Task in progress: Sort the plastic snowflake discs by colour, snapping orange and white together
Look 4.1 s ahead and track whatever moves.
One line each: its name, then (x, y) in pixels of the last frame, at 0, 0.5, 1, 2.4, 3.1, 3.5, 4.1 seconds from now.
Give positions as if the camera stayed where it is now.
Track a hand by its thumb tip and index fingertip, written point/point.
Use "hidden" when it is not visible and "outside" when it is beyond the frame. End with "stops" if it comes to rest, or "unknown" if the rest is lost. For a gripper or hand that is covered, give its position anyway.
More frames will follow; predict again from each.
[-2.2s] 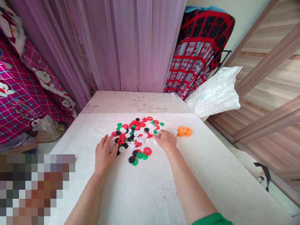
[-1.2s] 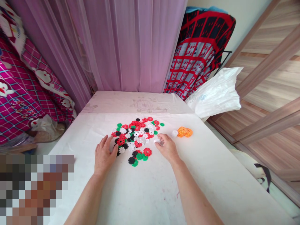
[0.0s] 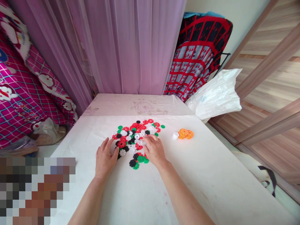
white snowflake disc: (145, 147) (144, 148) (146, 148) (159, 143) hidden hidden hidden
white snowflake disc: hidden hidden hidden (144, 148) (144, 148) (146, 149) (162, 143)
right hand: (145, 146)/(141, 141) (147, 148)/(140, 143) (148, 150)/(145, 150) (159, 144)/(158, 143) (152, 147)/(150, 145) (146, 151)/(144, 148) (160, 143)/(159, 142)

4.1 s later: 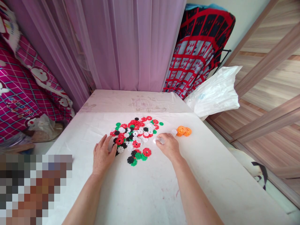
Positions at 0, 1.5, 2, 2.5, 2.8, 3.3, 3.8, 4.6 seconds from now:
white snowflake disc: (160, 140) (167, 136) (160, 137) (157, 139) hidden hidden hidden hidden
white snowflake disc: hidden (143, 142) (143, 142) (143, 142) (143, 142) (145, 143) (144, 142) (157, 137)
right hand: (158, 140)/(157, 139) (163, 136)/(163, 134) (158, 140)/(157, 137) (159, 140)/(156, 136) (149, 142)/(146, 142) (150, 145)/(149, 144) (145, 146)/(145, 142) (158, 140)/(156, 134)

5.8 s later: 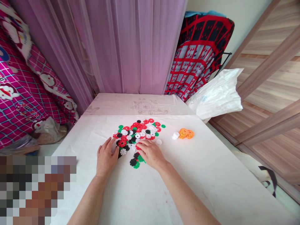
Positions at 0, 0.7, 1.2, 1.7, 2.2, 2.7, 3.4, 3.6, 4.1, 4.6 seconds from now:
black snowflake disc: (133, 162) hidden hidden hidden (118, 152) (119, 161) stops
left hand: (116, 146)/(116, 139) (140, 167)/(145, 158) (125, 157)/(127, 157) (131, 150)/(129, 147) (123, 147)/(122, 144) (108, 150)/(107, 144) (96, 148)/(97, 142) (101, 145)/(100, 140) (103, 145)/(100, 138) (104, 145)/(100, 138)
right hand: (140, 150)/(135, 147) (148, 159)/(144, 154) (150, 156)/(147, 158) (170, 143)/(167, 144) (162, 147)/(162, 139) (164, 146)/(162, 141) (166, 146)/(163, 143) (143, 148)/(139, 146) (112, 149)/(112, 145) (153, 139)/(153, 133)

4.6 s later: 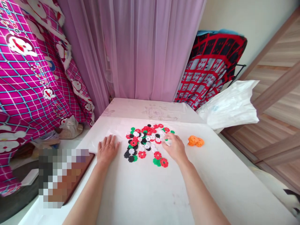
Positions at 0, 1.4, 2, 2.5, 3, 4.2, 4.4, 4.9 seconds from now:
white snowflake disc: hidden (154, 149) (154, 149) (154, 149) (171, 143) hidden hidden hidden
left hand: (118, 143)/(114, 136) (119, 143)/(120, 140) (118, 143)/(119, 140) (120, 144)/(122, 141) stops
right hand: (163, 142)/(163, 136) (173, 147)/(170, 142) (170, 148)/(168, 143) (154, 152)/(154, 150) (168, 144)/(167, 141) (161, 146)/(157, 146) (152, 147)/(152, 149) (152, 148)/(151, 147)

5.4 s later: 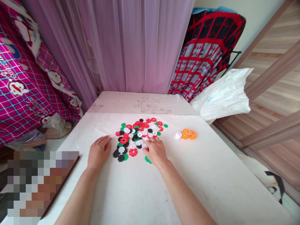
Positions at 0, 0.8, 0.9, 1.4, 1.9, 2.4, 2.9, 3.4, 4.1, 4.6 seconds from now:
white snowflake disc: (145, 145) (166, 138) (164, 139) (162, 140) (163, 139) (161, 141) (161, 141) (161, 141) hidden hidden
white snowflake disc: hidden hidden hidden hidden (140, 142) (140, 142) (140, 143) (142, 143) (162, 138) (161, 138)
right hand: (145, 148)/(145, 144) (165, 139)/(164, 136) (163, 140)/(162, 137) (162, 141)/(161, 139) (163, 141)/(162, 137) (140, 144)/(139, 142) (139, 144)/(140, 141) (142, 146)/(140, 140) (161, 141)/(159, 133) (160, 140)/(157, 134)

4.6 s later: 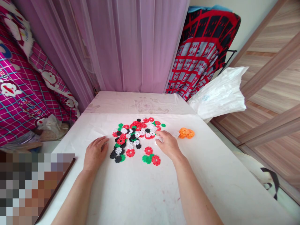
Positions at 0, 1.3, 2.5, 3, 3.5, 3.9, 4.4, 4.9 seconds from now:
white snowflake disc: (158, 138) (164, 137) hidden (159, 140) (159, 140) (159, 140) (159, 140) hidden
white snowflake disc: (130, 146) (130, 146) (130, 146) (130, 146) (130, 146) (130, 146) (131, 144) (161, 143)
right hand: (157, 140)/(154, 134) (160, 136)/(159, 135) (152, 139)/(150, 140) (137, 150)/(137, 139) (128, 150)/(133, 147) (127, 148)/(131, 145) (132, 147)/(130, 142) (160, 141)/(161, 135)

